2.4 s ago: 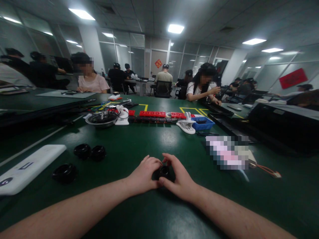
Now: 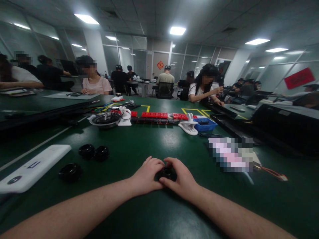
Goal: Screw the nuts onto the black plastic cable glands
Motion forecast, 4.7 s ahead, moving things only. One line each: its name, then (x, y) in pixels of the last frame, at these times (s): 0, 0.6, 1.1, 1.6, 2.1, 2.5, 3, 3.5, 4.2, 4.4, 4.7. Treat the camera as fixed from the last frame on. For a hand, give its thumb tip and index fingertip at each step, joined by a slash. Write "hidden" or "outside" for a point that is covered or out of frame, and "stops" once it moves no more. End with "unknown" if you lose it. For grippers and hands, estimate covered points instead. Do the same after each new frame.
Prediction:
right hand: (165, 179)/(163, 163) (165, 177)/(166, 159) (165, 178)/(166, 157) (166, 178)/(167, 158) (165, 177)/(167, 158) (166, 179)/(166, 157) (167, 176)/(169, 156) (170, 182)/(166, 158) (166, 177)/(167, 155) (167, 176)/(166, 156) (168, 177)/(169, 154)

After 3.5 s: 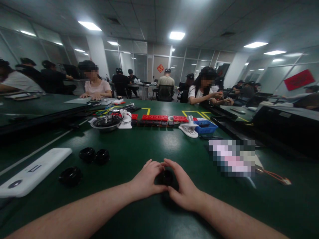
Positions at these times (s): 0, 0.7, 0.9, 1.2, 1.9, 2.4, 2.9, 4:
right hand: (170, 186)/(166, 162) (166, 181)/(167, 158) (168, 180)/(166, 160) (169, 181)/(169, 158) (164, 181)/(165, 160) (166, 178)/(165, 163) (165, 183)/(165, 160) (166, 181)/(167, 161)

